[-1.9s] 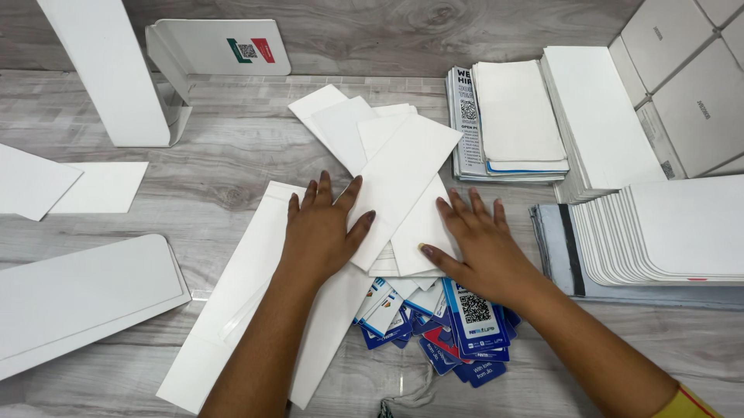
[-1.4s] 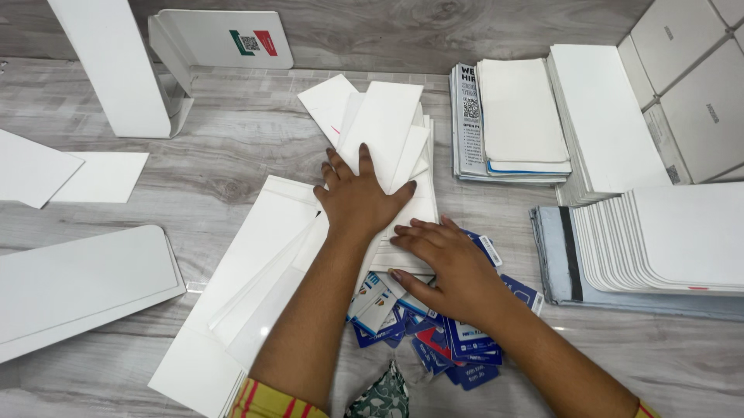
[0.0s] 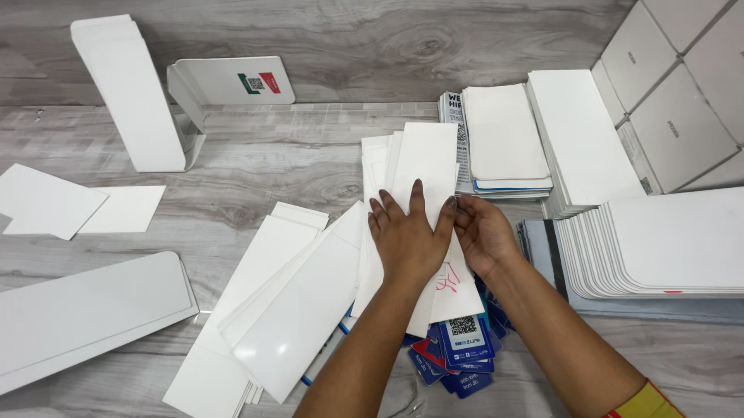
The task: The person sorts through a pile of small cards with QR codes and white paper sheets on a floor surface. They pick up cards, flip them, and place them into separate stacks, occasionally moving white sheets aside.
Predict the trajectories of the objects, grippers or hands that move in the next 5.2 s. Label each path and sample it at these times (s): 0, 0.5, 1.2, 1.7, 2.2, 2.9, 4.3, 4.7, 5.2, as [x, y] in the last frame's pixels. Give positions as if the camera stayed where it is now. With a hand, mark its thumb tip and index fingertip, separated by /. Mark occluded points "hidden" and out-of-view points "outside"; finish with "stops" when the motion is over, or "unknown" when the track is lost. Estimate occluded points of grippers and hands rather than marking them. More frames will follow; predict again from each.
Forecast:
bundle of white sheets, one with pink writing: [421, 221] [426, 220] [435, 222] [469, 176] [447, 223] [406, 218] [419, 216] [419, 220] [430, 226]
left hand: [450, 204]/[413, 182] [435, 201]/[398, 174] [436, 225]/[400, 183] [422, 214]/[390, 170] [447, 212]/[401, 185] [404, 223]/[432, 179] [322, 174]/[331, 183] [333, 178]/[332, 203] [366, 225]/[356, 202]
right hand: [463, 192]/[454, 194] [449, 173]/[434, 181] [427, 206]/[429, 197] [467, 191]/[473, 174] [456, 205]/[468, 178] [496, 205]/[501, 187] [540, 189]/[500, 197] [517, 192]/[514, 208] [525, 203]/[516, 216]

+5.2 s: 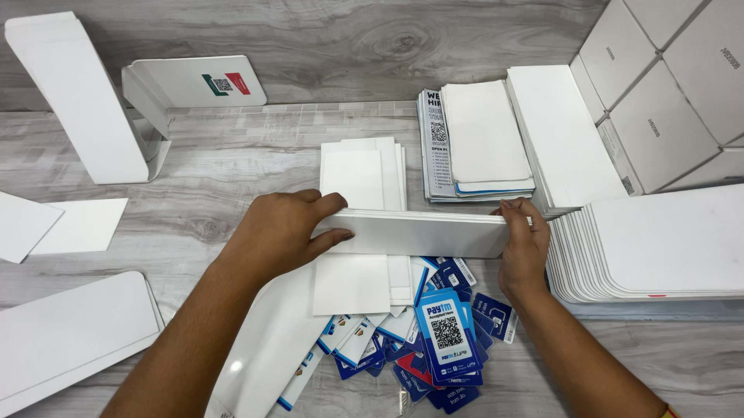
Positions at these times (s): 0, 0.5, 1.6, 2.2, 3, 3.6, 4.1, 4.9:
bundle of white sheets, one with pink writing: [413, 232] [418, 176] [550, 143] [576, 134] stops
bundle of long white sheets: [360, 223] [360, 223] [360, 223] [360, 223] [360, 223] [360, 223] [369, 226] [414, 236]
left hand: [348, 235]/[336, 211] [351, 216]/[328, 203] [526, 174]/[500, 160] [571, 172]/[536, 145] [583, 203]/[564, 130] [513, 206]/[490, 150] [388, 218]/[340, 193] [431, 250]/[422, 204]
right hand: [506, 206]/[498, 218] [569, 207]/[563, 181] [617, 224]/[633, 218] [632, 221]/[637, 195] [620, 226]/[612, 197] [621, 222]/[616, 198] [424, 216]/[419, 211] [415, 204]/[407, 211]

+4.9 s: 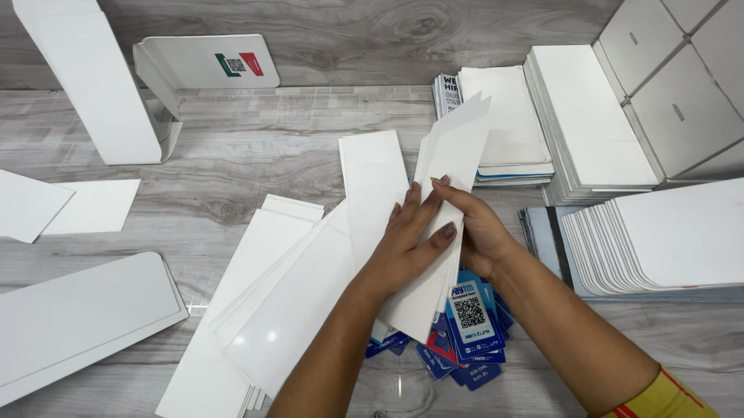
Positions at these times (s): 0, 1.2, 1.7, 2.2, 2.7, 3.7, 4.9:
bundle of long white sheets: [436, 218] [458, 211] [449, 202] [430, 222] [424, 218] [458, 116] [603, 116]
left hand: [458, 230]/[445, 185] [445, 217]/[418, 185] [413, 211]/[438, 177] [397, 202]/[390, 167] [327, 186]/[341, 190] [399, 162]/[382, 151] [606, 134]/[562, 139]
right hand: [440, 185]/[427, 193] [492, 195]/[477, 198] [577, 160]/[558, 145] [525, 191]/[522, 197] [548, 193]/[520, 198] [611, 157]/[606, 132] [731, 173]/[695, 152]

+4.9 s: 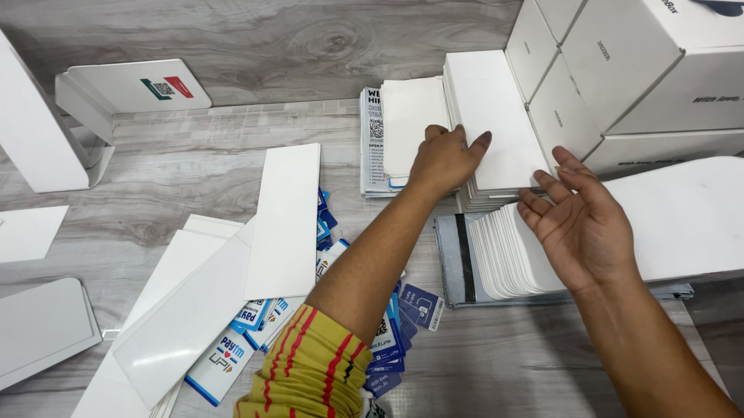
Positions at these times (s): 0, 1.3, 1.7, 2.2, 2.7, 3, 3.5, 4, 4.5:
bundle of long glossy white sheets: [192, 316] [166, 259] [208, 216] [223, 188] [301, 210] [315, 208] [294, 174] [294, 231] [282, 236]
left hand: [489, 138]/[462, 143] [245, 281]/[236, 211] [249, 239]/[214, 195] [249, 197]/[210, 166] [338, 235]/[313, 194] [325, 244]/[312, 204] [246, 230]/[257, 194] [248, 239]/[265, 209] [181, 188]/[212, 211]
right hand: [565, 173]/[554, 153] [306, 195]/[334, 190] [327, 188]/[340, 174] [347, 218]/[362, 206] [343, 204]/[337, 203] [346, 204]/[346, 202] [422, 154]/[406, 143] [418, 177]/[416, 197] [439, 176]/[406, 207]

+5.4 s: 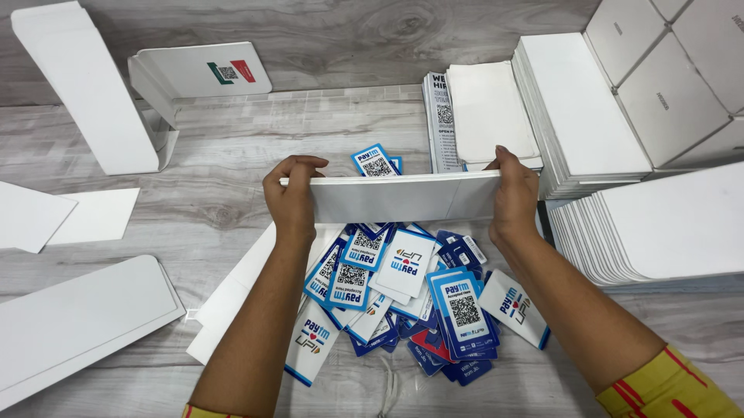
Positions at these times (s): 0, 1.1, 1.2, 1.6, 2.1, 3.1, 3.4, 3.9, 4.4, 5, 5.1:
bundle of long glossy white sheets: [401, 197] [440, 122] [458, 85] [528, 108] [575, 103] [589, 97] stops
bundle of long white sheets: [256, 279] [256, 279] [256, 279] [256, 279] [256, 279] [256, 279] [256, 279] [299, 259] [307, 189] stops
left hand: [309, 170]/[325, 169] [371, 153]/[347, 152] [398, 127]/[379, 141] [518, 127]/[509, 142] [575, 130]/[538, 134] [625, 130]/[558, 107] [448, 200]/[436, 153] [300, 318]/[257, 253] [301, 235]/[277, 171] [328, 197]/[258, 174] [329, 197]/[260, 177]
right hand: [505, 153]/[494, 178] [619, 107]/[585, 91] [639, 98]/[619, 87] [615, 177]/[623, 165] [644, 181]/[638, 132] [624, 191]/[617, 147] [634, 179]/[624, 130] [400, 290]/[386, 240] [391, 291]/[378, 251] [398, 294]/[387, 251] [399, 294]/[387, 251]

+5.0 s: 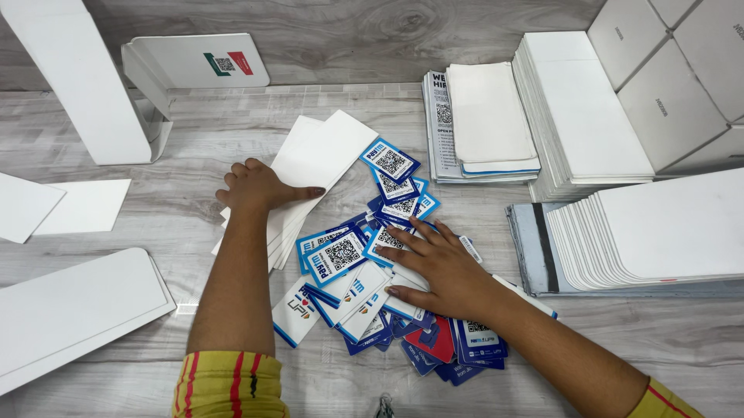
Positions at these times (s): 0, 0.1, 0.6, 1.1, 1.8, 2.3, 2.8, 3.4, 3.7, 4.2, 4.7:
bundle of long white sheets: [300, 186] [300, 186] [300, 180] [397, 193] [396, 213] [389, 209] [376, 212] [385, 212] [398, 205] [520, 98] [556, 118]
left hand: [322, 196]/[251, 170] [322, 195]/[253, 173] [313, 182]/[274, 167] [367, 195]/[360, 166] [277, 173]/[277, 157] [302, 179]/[301, 185] [292, 175]/[302, 172] [349, 207]/[328, 180] [340, 203]/[318, 197] [460, 132]/[462, 151] [520, 149]/[507, 157]
right hand: [388, 294]/[379, 251] [389, 295]/[379, 251] [390, 292]/[378, 247] [496, 190]/[516, 141] [465, 233]/[468, 220] [455, 231]/[465, 204] [477, 188]/[451, 205] [485, 185]/[463, 211] [495, 167]/[469, 192] [612, 204]/[633, 172] [620, 190]/[650, 178]

